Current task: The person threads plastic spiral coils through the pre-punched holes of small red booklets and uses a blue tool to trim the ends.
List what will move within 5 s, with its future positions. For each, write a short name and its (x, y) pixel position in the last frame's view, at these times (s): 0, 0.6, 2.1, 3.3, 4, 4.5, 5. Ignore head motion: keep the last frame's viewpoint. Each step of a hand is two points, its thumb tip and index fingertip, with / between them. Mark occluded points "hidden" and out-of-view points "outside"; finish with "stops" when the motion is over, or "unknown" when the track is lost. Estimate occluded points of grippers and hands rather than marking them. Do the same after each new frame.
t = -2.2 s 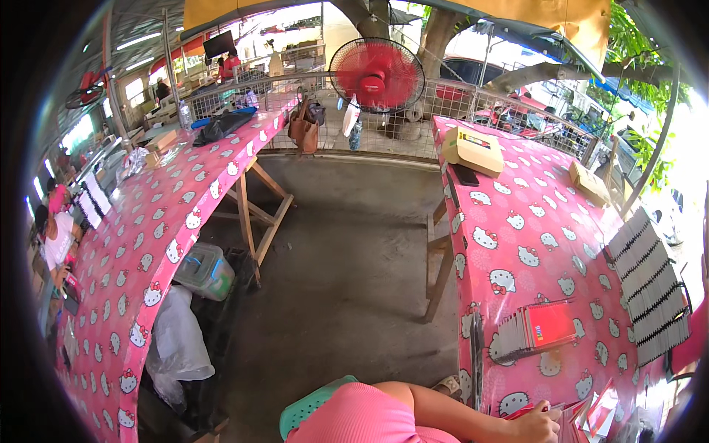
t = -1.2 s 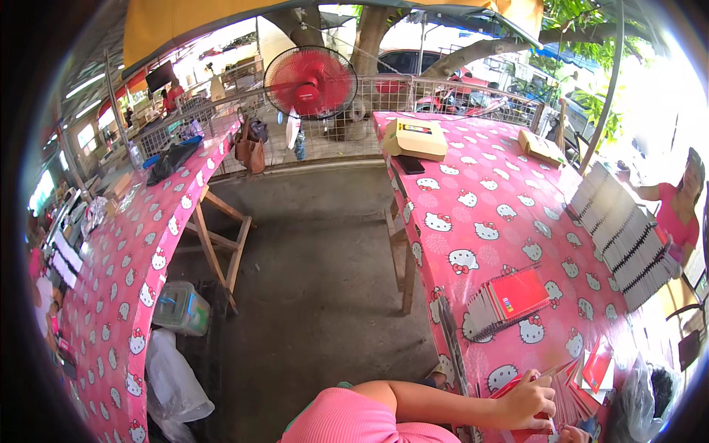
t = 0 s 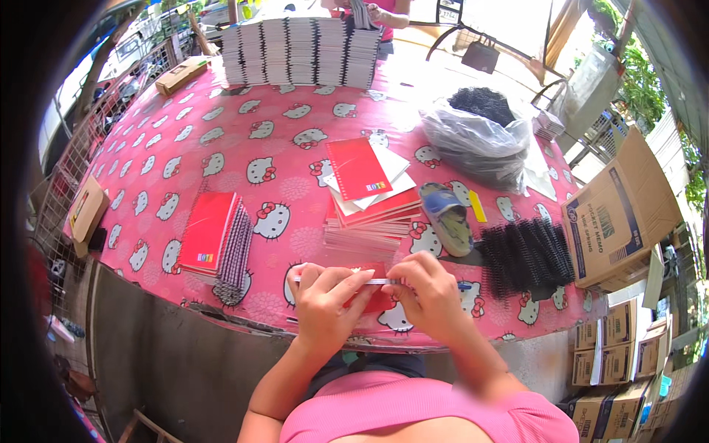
small red booklet: (352, 288) (345, 294) (377, 284) (338, 292) (210, 231) (205, 235) (205, 235)
small red booklet: hidden (341, 294) (341, 294) (341, 294) (341, 294) (341, 294) (377, 276)
blue slipper: (446, 218) (487, 209) (443, 189) (436, 215) stops
black spiral coil: (385, 281) (390, 295) (392, 280) (344, 279) (182, 228) stops
left hand: (366, 290)/(365, 275) (378, 295)/(370, 275) (348, 282)/(348, 266) (341, 290)/(335, 273) (164, 254)/(174, 235) (157, 287)/(164, 268) (306, 286)/(288, 259)
right hand: (384, 287)/(389, 272) (472, 236)/(475, 213) (451, 213)/(459, 198) (345, 291)/(343, 280) (223, 191)/(223, 180) (314, 251)/(313, 224) (401, 271)/(406, 267)

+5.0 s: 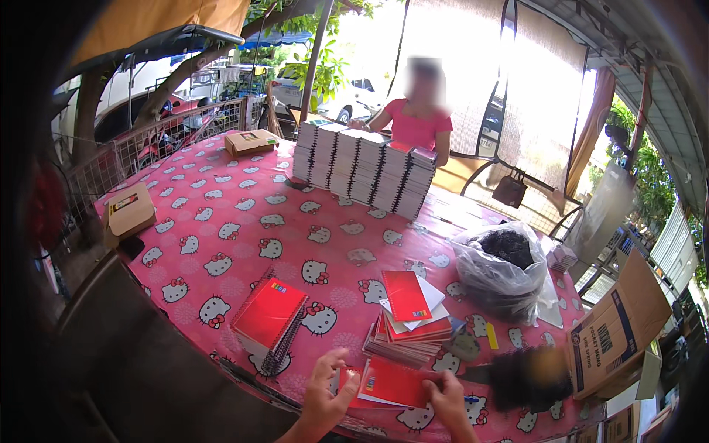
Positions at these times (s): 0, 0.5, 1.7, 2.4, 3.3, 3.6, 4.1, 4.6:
small red booklet: (399, 383) (375, 383) (386, 387) (385, 386) (383, 391) (392, 388) (390, 388) (394, 394)
blue slipper: (461, 341) (461, 341) (461, 341) (461, 341) (495, 307) (483, 374) (456, 379) (416, 366)
black spiral coil: hidden hidden (483, 365) (439, 391) (438, 401) (446, 404) (407, 391) (404, 390)
left hand: (353, 377)/(343, 353) (369, 388)/(368, 362) (407, 391)/(406, 383) (406, 393)/(408, 379) (404, 398)/(400, 386) (410, 398)/(409, 381) (386, 383)/(380, 366) (365, 382)/(369, 365)
right hand: (423, 381)/(427, 378) (391, 389)/(401, 382) (480, 369)/(485, 362) (428, 392)/(430, 385) (483, 337)/(490, 329) (458, 378)/(448, 362) (433, 379)/(438, 365) (440, 366)/(446, 341)

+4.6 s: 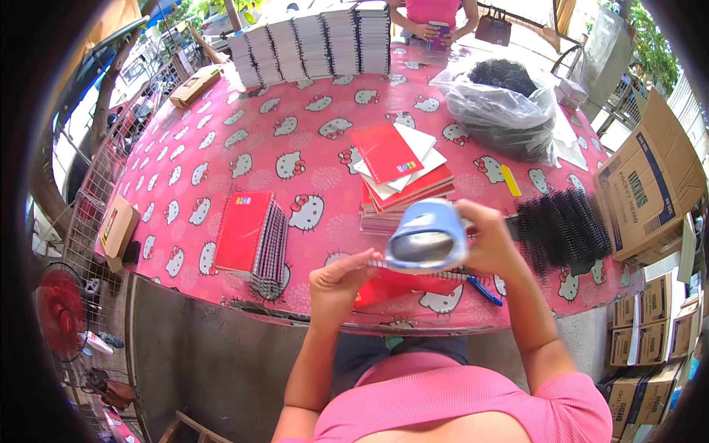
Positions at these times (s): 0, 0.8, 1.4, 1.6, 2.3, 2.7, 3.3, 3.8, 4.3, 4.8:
small red booklet: (408, 279) (389, 269) (348, 252) (256, 228) (241, 228) stops
small red booklet: (377, 296) (377, 296) (377, 296) (377, 296) (416, 260) (390, 270) (386, 276) (395, 273) (357, 302) (365, 318)
blue slipper: (428, 236) (477, 185) stops
blue-handled cutting pliers: (481, 287) (447, 307) (449, 280) (471, 267) (483, 271) stops
black spiral coil: (419, 271) (399, 262) (344, 239) (228, 206) (222, 224) stops
black spiral coil: hidden hidden hidden hidden hidden hidden (532, 217) (441, 266) (445, 259) (448, 255)
left hand: (371, 271)/(369, 250) (393, 305)/(388, 295) (323, 271)/(308, 279) (213, 246)/(211, 258) (206, 290)/(184, 287) (397, 276)/(391, 252) (410, 272)/(408, 260) (412, 272)/(408, 262) (421, 270)/(413, 261) (425, 262)/(418, 256)
right hand: (454, 231)/(453, 197) (448, 326)/(451, 291) (446, 295)/(446, 274) (467, 281)/(479, 256) (423, 263)/(438, 243) (407, 278)/(411, 263) (531, 215)/(535, 211) (436, 262)/(440, 251) (451, 256)/(444, 246) (456, 254)/(444, 246)

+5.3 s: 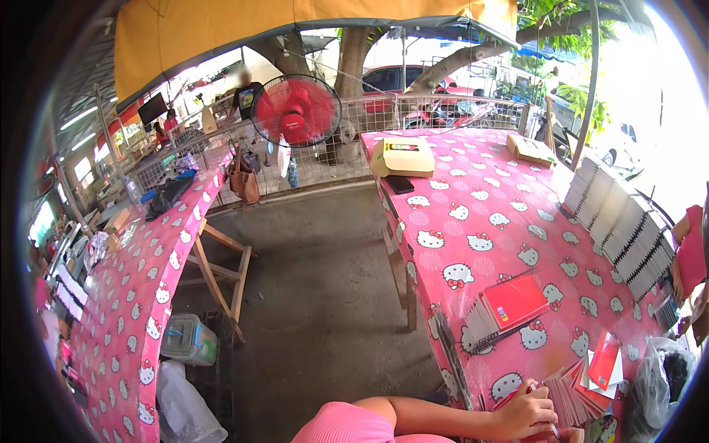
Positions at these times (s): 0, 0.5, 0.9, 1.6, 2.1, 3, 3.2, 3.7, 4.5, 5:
small red booklet: (541, 419) (537, 418) (537, 421) (539, 420) (541, 425) (534, 425) (537, 423) (536, 408) (534, 406) (518, 298)
blue slipper: (600, 427) (600, 427) (600, 427) (623, 415) (576, 431) (572, 415) (639, 413) (598, 431) stops
black spiral coil: (555, 432) (551, 431) (549, 435) (550, 436) (549, 433) (547, 427) (547, 425) (541, 419) (544, 419) (513, 278)
left hand: (544, 428)/(546, 422) (541, 429)/(545, 423) (538, 434)/(544, 427) (535, 439)/(544, 424) outside/(547, 430) (532, 408)/(544, 400) (533, 410)/(544, 401) (506, 433)/(517, 428) (506, 432)/(520, 429) (523, 387)/(535, 378)
right hand: (555, 433)/(560, 427) (551, 433)/(558, 429) (593, 442)/(606, 436) (586, 425)/(600, 419) (567, 426)/(575, 418) (584, 426)/(595, 418) (618, 437)/(635, 433) outside outside (538, 399)/(546, 378)

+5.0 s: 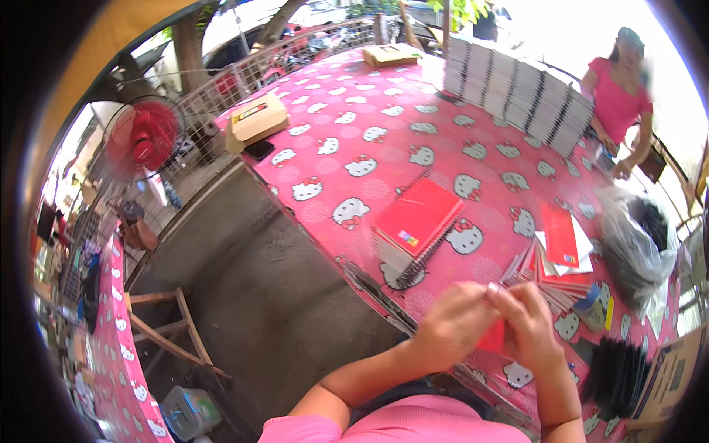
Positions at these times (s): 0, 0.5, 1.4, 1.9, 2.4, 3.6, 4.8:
small red booklet: (490, 336) (490, 336) (507, 325) (504, 324) (516, 322) (486, 323) (487, 330)
black spiral coil: hidden hidden hidden hidden hidden (628, 355) (537, 349)
left hand: (477, 312)/(486, 298) (376, 210)/(388, 207) outside (478, 324)/(460, 287) (504, 332)/(519, 300) (521, 337)/(523, 329) (513, 346)/(525, 334)
right hand: (505, 314)/(501, 291) (452, 189)/(448, 186) (538, 323)/(544, 321) (522, 326)/(537, 312) (518, 331)/(530, 325) (629, 346)/(632, 348) (531, 351)/(543, 343)

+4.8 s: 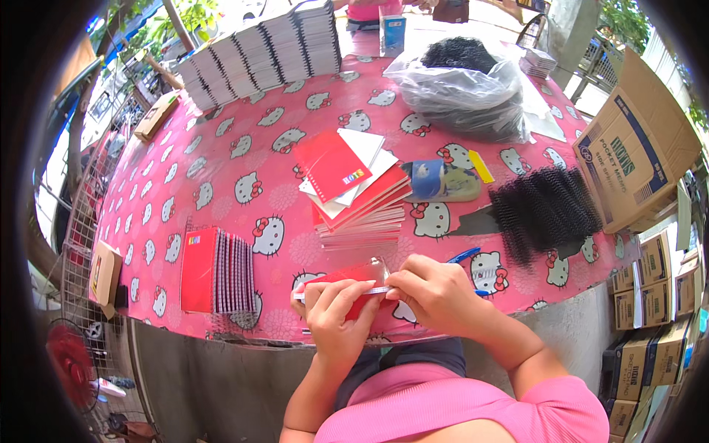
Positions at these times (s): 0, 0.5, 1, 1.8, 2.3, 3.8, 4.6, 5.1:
small red booklet: (349, 297) (347, 299) (351, 301) (375, 283) (377, 272) (343, 288) (325, 283) (204, 266)
blue slipper: (441, 182) (441, 182) (441, 182) (451, 174) (444, 212) (428, 182) stops
blue-handled cutting pliers: (468, 266) (468, 266) (468, 266) (468, 266) (468, 266) (468, 266) (374, 325) (456, 263)
loose stack of red and white booklets: (354, 188) (354, 188) (350, 182) (341, 159) stops
black spiral coil: (394, 289) (419, 290) (427, 290) (435, 279) (419, 270) (361, 284) (343, 272) (184, 257)
left hand: (374, 300)/(369, 285) (378, 301)/(372, 286) (380, 302)/(373, 289) (404, 285)/(383, 269) (400, 278)/(383, 259) (363, 311)/(352, 303) (331, 307)/(325, 311) (175, 289)/(174, 294)
right hand: (389, 295)/(394, 279) (401, 238)/(391, 209) (358, 226)/(323, 224) (466, 192)/(470, 170) (420, 227)/(415, 204) (460, 287)/(463, 250) (391, 320)/(382, 312) (405, 278)/(418, 249)

